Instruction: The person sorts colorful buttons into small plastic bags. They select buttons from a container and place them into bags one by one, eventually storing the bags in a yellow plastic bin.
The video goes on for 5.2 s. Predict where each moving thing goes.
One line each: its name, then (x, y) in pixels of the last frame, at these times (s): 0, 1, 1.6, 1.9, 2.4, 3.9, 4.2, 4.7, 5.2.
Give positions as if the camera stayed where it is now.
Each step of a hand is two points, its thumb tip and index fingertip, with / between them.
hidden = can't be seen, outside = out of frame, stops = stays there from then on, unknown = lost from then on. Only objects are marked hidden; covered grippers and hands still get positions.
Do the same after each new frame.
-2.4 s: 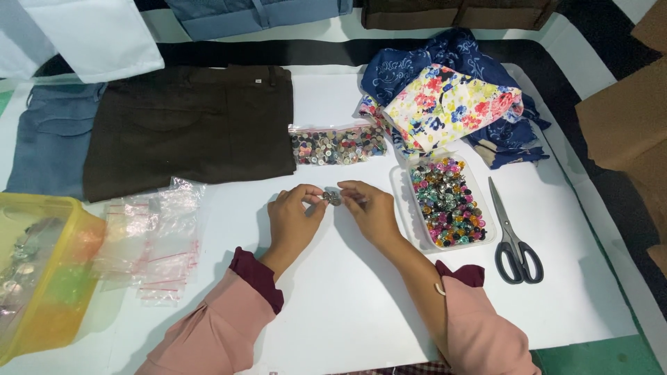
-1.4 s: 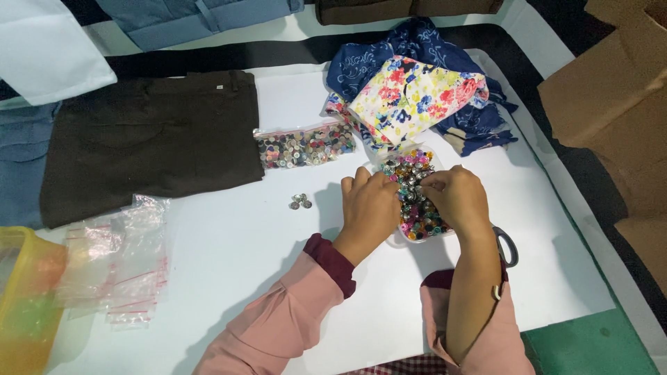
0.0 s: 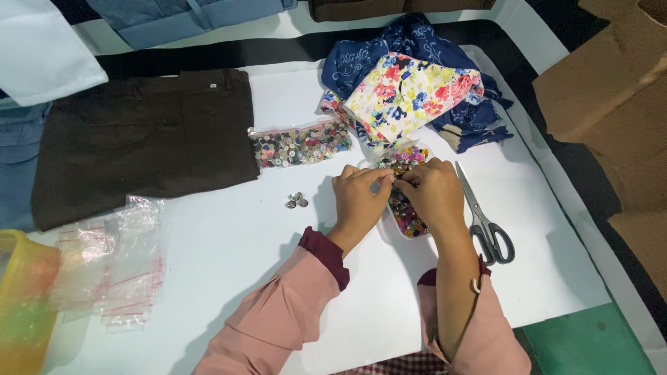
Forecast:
left hand: (389, 178)/(393, 174) (388, 183)/(394, 175) (389, 183)/(394, 176) (389, 185)/(396, 177) (391, 187)/(397, 180) (287, 213)/(290, 205) (288, 211)/(289, 200) (374, 207)/(378, 201) (398, 184)/(400, 185)
right hand: (403, 184)/(406, 178) (419, 179)/(413, 172) (430, 176)/(419, 172) (421, 186)/(415, 178) (414, 190)/(414, 182) (314, 205)/(311, 201) (313, 209)/(308, 198) (420, 176)/(415, 169) (417, 182)/(412, 174)

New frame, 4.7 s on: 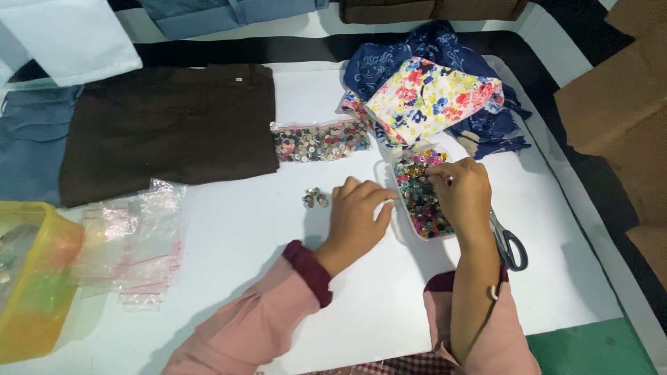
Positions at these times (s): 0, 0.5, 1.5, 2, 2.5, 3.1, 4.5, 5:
left hand: (390, 207)/(395, 201) (414, 186)/(415, 188) (419, 177)/(416, 182) (414, 186)/(414, 185) (413, 189)/(418, 181) (330, 216)/(328, 210) (272, 231)/(271, 216) (146, 272)/(122, 243)
right hand: (436, 179)/(432, 172) (432, 186)/(427, 178) (430, 187)/(436, 181) (435, 172)/(435, 169) (425, 174)/(421, 169) (343, 202)/(337, 200) (329, 197)/(327, 195) (189, 251)/(180, 246)

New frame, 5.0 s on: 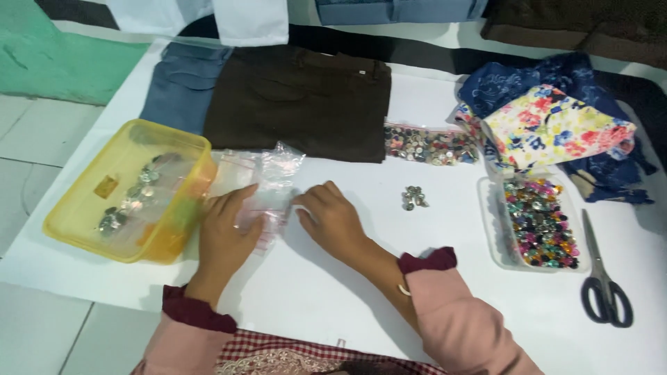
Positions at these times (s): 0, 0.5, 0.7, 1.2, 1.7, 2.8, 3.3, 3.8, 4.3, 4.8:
small clear zip bag: hidden (257, 216) (264, 213) (285, 219) (371, 201) (389, 193) (388, 193) (386, 192) stops
left hand: (262, 217)/(255, 186) (262, 220)/(262, 195) (275, 221)/(267, 193) (274, 209)/(278, 207) (362, 189)/(361, 185) (407, 204)/(401, 164) (400, 200)/(397, 168) (395, 195)/(391, 165) stops
right hand: (302, 209)/(297, 202) (276, 208)/(272, 205) (277, 197)/(274, 195) (287, 228)/(284, 200) (377, 183)/(377, 176) (409, 190)/(398, 184) (401, 194)/(396, 184) (413, 166)/(407, 159) (415, 191)/(410, 187) (415, 167)/(412, 161)

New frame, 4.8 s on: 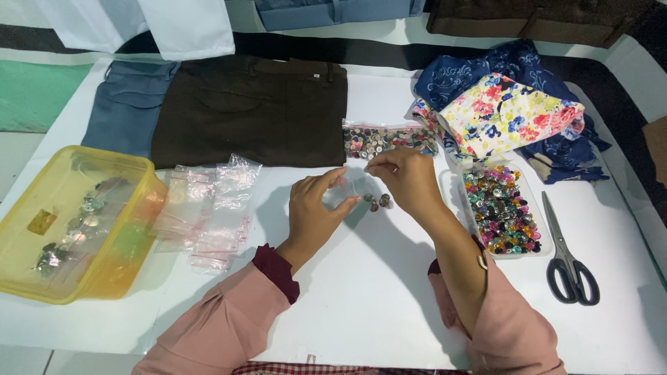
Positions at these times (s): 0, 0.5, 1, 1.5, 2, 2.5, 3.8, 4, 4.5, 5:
right hand: (374, 167)/(370, 161) (356, 180)/(352, 173) (358, 189)/(356, 171) (379, 185)/(377, 179) (391, 205)/(384, 198) (372, 186)/(367, 177) (378, 215)/(371, 210) (378, 200)/(370, 198) (364, 187)/(356, 174) (377, 191)/(368, 178)

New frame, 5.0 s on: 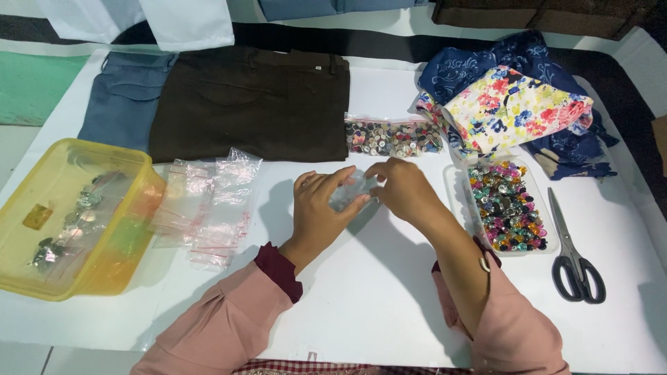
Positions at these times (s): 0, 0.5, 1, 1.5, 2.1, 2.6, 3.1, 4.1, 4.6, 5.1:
small clear zip bag: (352, 190) (351, 190) (350, 189) (347, 190) (302, 202) (112, 240) outside (41, 215) (55, 223) hidden
bunch of silver buttons: hidden hidden hidden hidden (301, 221) (126, 255) outside (42, 217) (50, 224) hidden
left hand: (365, 197)/(354, 168) (365, 198)/(351, 163) (366, 197)/(351, 163) (355, 194)/(349, 157) (293, 188)/(298, 185) (124, 218)/(122, 214) (49, 233)/(9, 210) (39, 237)/(43, 239) (233, 174)/(233, 168) (437, 215)/(437, 209)
right hand: (379, 187)/(370, 174) (383, 189)/(377, 187) (358, 176)/(356, 165) (367, 181)/(359, 176) (307, 209)/(307, 166) (160, 244)/(170, 232) (31, 204)/(25, 197) (101, 210)/(84, 218) (303, 205)/(291, 199) (516, 190)/(506, 181)

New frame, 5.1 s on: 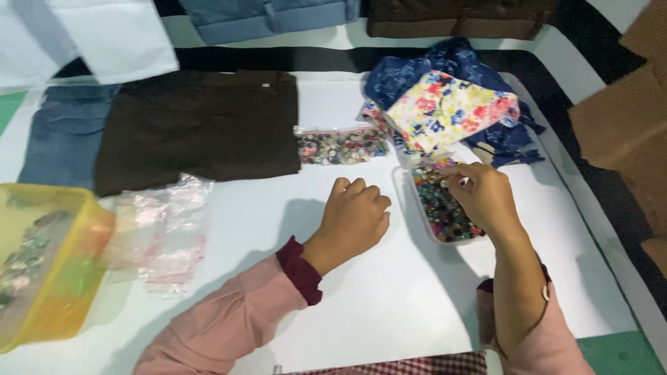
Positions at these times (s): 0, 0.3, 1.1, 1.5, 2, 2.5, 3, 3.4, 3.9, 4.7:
black round button: hidden hidden hidden (384, 184) (320, 187) (321, 191) (325, 190) stops
left hand: (383, 215)/(383, 208) (424, 212)/(427, 204) (440, 199)/(441, 198) (379, 189)/(379, 184) (311, 191)/(317, 186) (311, 192)/(316, 189) (369, 198)/(373, 194) (421, 201)/(419, 199) (420, 198)/(414, 203) (422, 195)/(420, 196)
right hand: (453, 182)/(443, 175) (465, 193)/(456, 188) (454, 199)/(451, 192) (449, 179)/(448, 173) (337, 193)/(337, 192) (329, 189)/(328, 186) (444, 178)/(440, 172) (451, 194)/(448, 190) (447, 196)/(444, 194) (442, 195)/(438, 194)

